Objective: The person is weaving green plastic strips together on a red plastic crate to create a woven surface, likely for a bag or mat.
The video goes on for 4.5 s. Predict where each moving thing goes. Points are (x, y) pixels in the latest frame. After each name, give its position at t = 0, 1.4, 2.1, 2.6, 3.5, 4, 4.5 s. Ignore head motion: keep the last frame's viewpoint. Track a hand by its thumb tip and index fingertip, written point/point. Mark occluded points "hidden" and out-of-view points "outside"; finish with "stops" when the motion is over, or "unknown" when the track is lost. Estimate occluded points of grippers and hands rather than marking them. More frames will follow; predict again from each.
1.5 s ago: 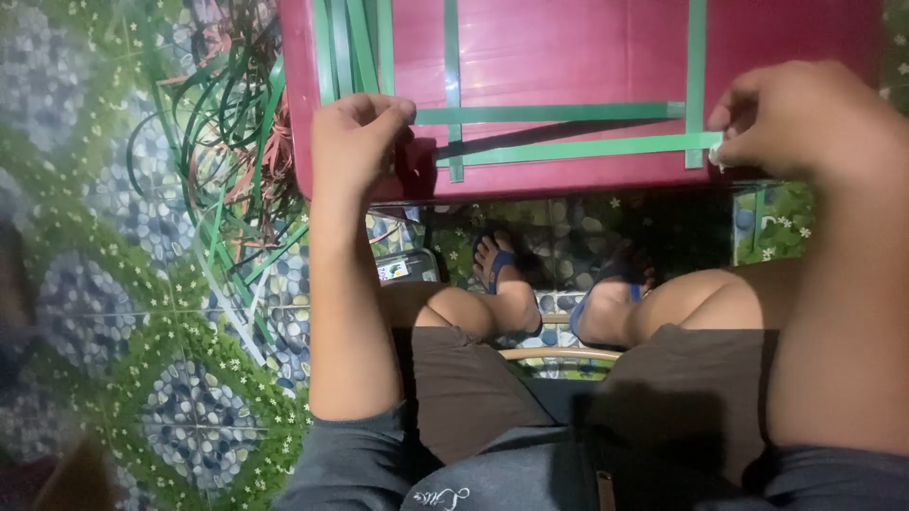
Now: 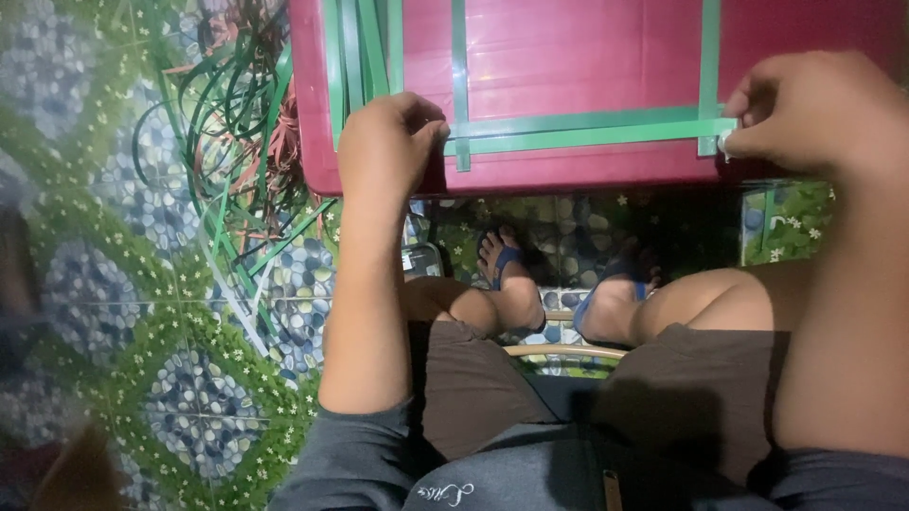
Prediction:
left hand: (441, 125)/(440, 123) (461, 136)/(446, 127) (466, 137)/(448, 126) (465, 138)/(445, 125) (463, 139)/(450, 128) (435, 137)/(448, 126) (372, 96)/(355, 102)
right hand: (731, 147)/(734, 123) (734, 146)/(735, 108) (734, 103)/(749, 99) (729, 98)/(759, 95) (728, 126)/(738, 97) (745, 126)/(738, 104) (744, 66)/(753, 56)

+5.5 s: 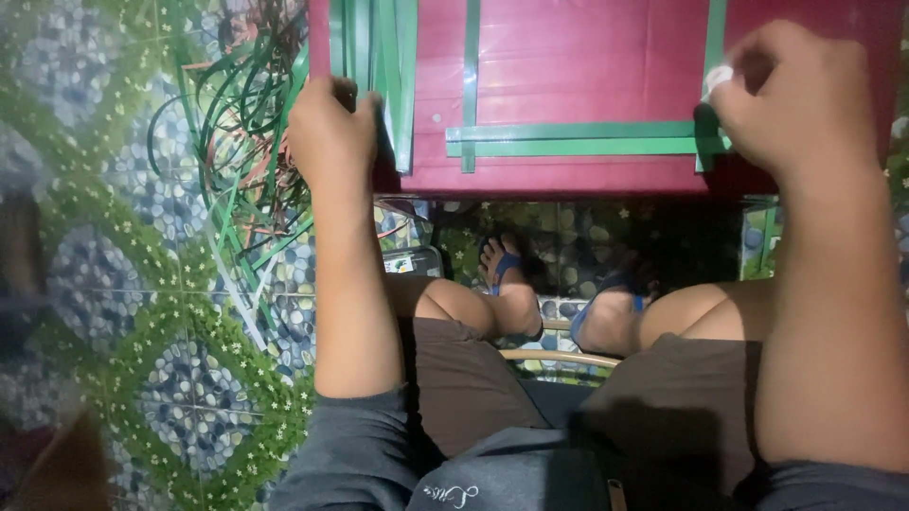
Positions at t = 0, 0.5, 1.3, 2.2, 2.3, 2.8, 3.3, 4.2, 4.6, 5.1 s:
dark green plastic strip: hidden (334, 33) (328, 24) (620, 90) (634, 87) (605, 162) (587, 122) (713, 103) (710, 126) (708, 122)
left hand: (372, 96)/(352, 94) (353, 85)/(335, 84) (322, 87)/(322, 79) (565, 160)/(582, 160) (548, 142)/(566, 138) (544, 131)/(551, 80) (498, 130)/(475, 119) (557, 144)/(555, 138) (559, 146)/(555, 144) (549, 148)/(557, 145)
right hand: (723, 76)/(732, 68) (715, 75)/(728, 70) (724, 74)/(732, 69) (585, 122)/(585, 112) (591, 107)/(598, 110) (598, 143)/(598, 182) (698, 63)/(674, 165) (601, 119)/(591, 122) (605, 122)/(604, 133) (587, 133)/(602, 140)

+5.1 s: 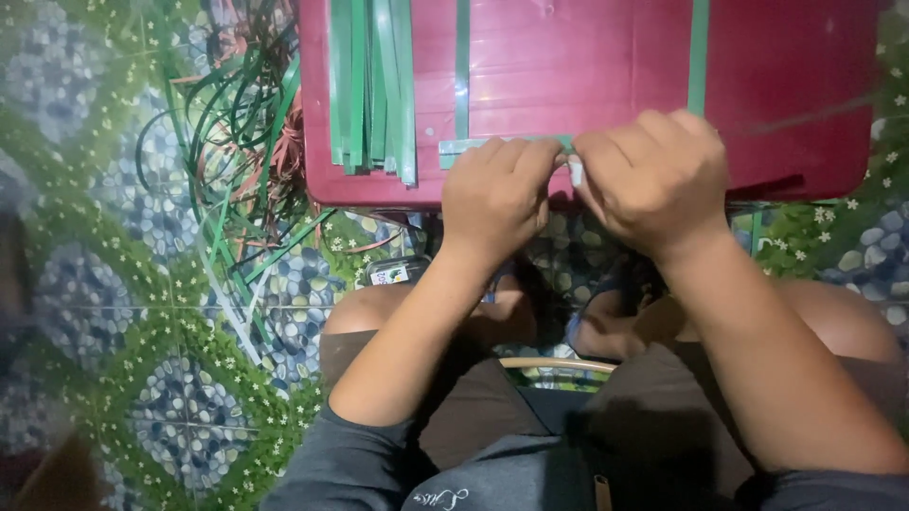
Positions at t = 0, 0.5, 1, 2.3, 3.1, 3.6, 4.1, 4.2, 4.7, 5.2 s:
dark green plastic strip: (696, 133) (683, 125) (628, 147) (589, 139) (565, 147) (568, 143) (564, 146) (564, 144) (560, 136) (554, 136)
left hand: (542, 160)/(550, 157) (545, 153)/(545, 156) (527, 169)/(542, 163) (545, 139)/(534, 148) (516, 150)/(535, 150) (535, 150)/(552, 144) (531, 154)/(548, 150) (533, 149)/(552, 142) (549, 150)/(517, 153) (551, 143)/(507, 150)
right hand: (579, 145)/(594, 152) (588, 134)/(603, 144) (581, 143)/(591, 155) (587, 126)/(603, 141) (573, 133)/(594, 152) (580, 134)/(595, 152) (580, 139)/(584, 149) (591, 134)/(589, 148) (593, 118)/(603, 129) (589, 120)/(602, 128)

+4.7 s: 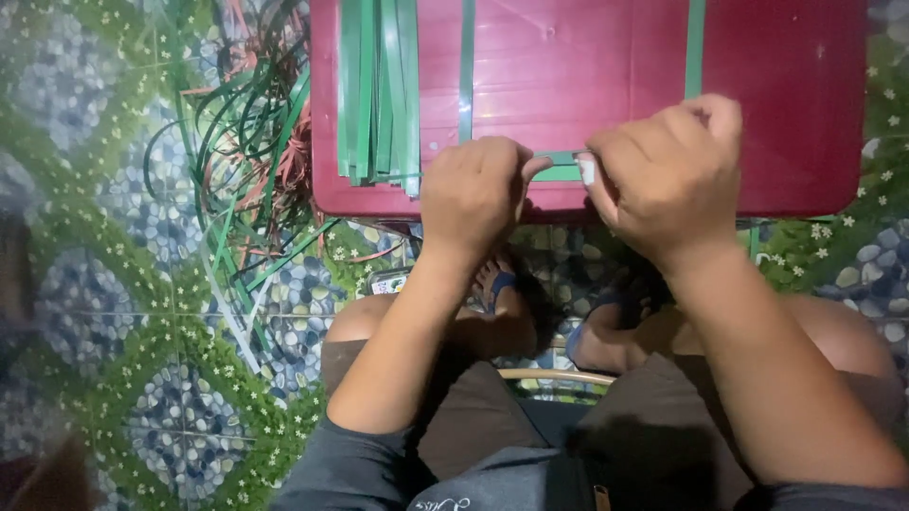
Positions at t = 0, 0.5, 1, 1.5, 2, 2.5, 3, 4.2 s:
left hand: (548, 167)/(517, 169) (550, 160)/(507, 166) (563, 170)/(537, 163) (555, 163)/(537, 158) (546, 157)/(542, 155) (557, 163)/(554, 153) (542, 148)/(538, 143) (532, 148)/(537, 141)
right hand: (589, 136)/(600, 147) (586, 138)/(599, 146) (581, 146)/(595, 155) (578, 150)/(593, 154) (582, 145)/(602, 154) (581, 153)/(590, 159) (604, 135)/(598, 135) (602, 138)/(603, 141)

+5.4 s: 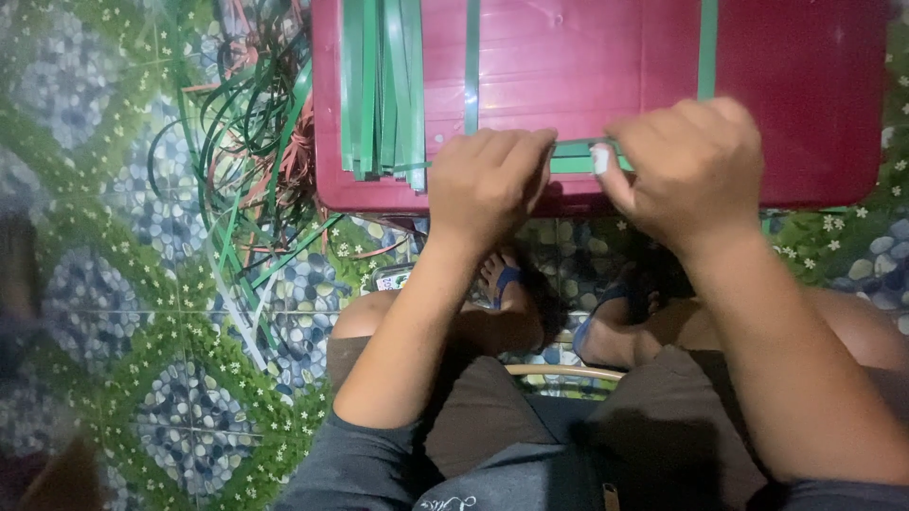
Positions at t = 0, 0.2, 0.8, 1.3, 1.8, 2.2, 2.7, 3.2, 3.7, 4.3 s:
dark green plastic strip: (568, 141) (573, 143) (569, 131) (567, 135) (573, 143) (574, 141) (579, 140) (580, 148) (586, 145) (585, 141)
left hand: (547, 140)/(549, 136) (554, 146)/(556, 139) (541, 131)/(537, 129) (535, 136)/(540, 130) (554, 143)/(553, 144) (553, 141)/(554, 136) (529, 140)/(551, 137) (553, 148)/(567, 143) (551, 140)/(559, 142) (542, 138)/(550, 136)
right hand: (604, 140)/(618, 139) (595, 139)/(608, 144) (627, 131)/(623, 121) (604, 137)/(606, 141) (593, 139)/(607, 146) (602, 140)/(612, 150) (613, 128)/(629, 133) (616, 136)/(597, 155) (638, 140)/(607, 150) (620, 125)/(602, 138)

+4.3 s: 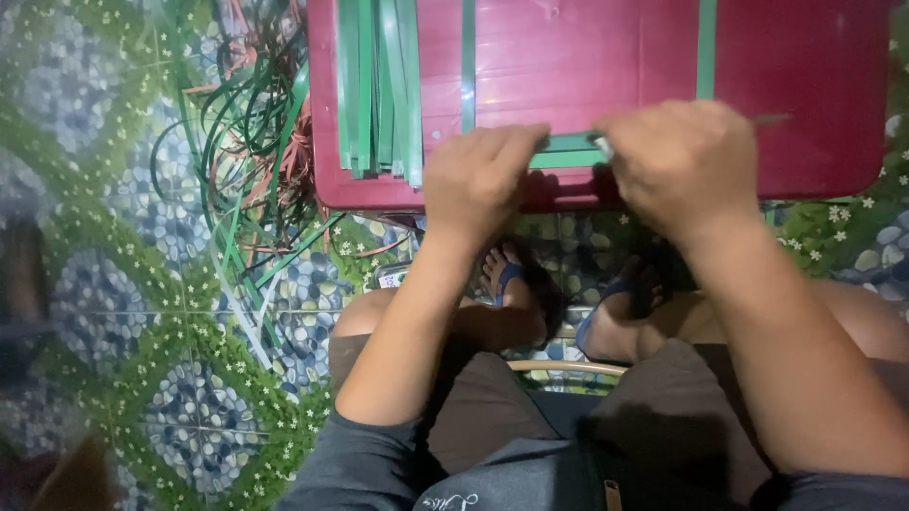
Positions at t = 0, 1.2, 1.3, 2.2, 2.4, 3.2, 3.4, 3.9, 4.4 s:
dark green plastic strip: (582, 135) (576, 130) (580, 122) (585, 92) (585, 91) (581, 101) (574, 103) (574, 104) (581, 108)
left hand: (539, 133)/(547, 131) (529, 124)/(533, 129) (538, 130)/(540, 126) (443, 110)/(442, 102) (437, 108)/(432, 105) (439, 114)/(433, 110) (437, 112)/(425, 102) (438, 109)/(425, 99) (446, 113)/(432, 109)
right hand: (618, 119)/(601, 132) (613, 127)/(617, 127) (627, 121)/(623, 130) (730, 73)/(719, 47) (737, 60)/(728, 39) (722, 77)/(732, 69) (708, 87)/(719, 76) (709, 93)/(718, 75) (710, 95)/(727, 85)

